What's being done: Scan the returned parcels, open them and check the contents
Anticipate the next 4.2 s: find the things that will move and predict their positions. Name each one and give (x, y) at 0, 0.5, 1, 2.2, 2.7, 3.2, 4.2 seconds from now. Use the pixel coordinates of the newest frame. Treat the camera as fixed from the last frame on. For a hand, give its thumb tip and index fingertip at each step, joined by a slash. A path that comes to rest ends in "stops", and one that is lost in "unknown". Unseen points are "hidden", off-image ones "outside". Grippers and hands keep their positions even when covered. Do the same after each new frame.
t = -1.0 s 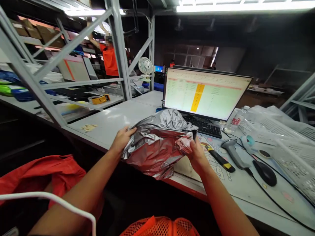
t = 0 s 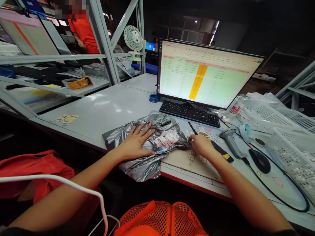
gray handheld barcode scanner: (232, 142) (232, 142) (232, 142) (232, 142) (232, 140) (234, 134) (225, 133)
left hand: (154, 150)/(155, 129) (163, 155)/(158, 132) (161, 147)/(159, 132) (161, 152)/(159, 132) stops
right hand: (190, 136)/(189, 137) (157, 142)/(154, 128) (161, 143)/(158, 137) (162, 154)/(162, 139) (229, 138)/(236, 132) (228, 137)/(233, 139) (221, 138)/(225, 135)

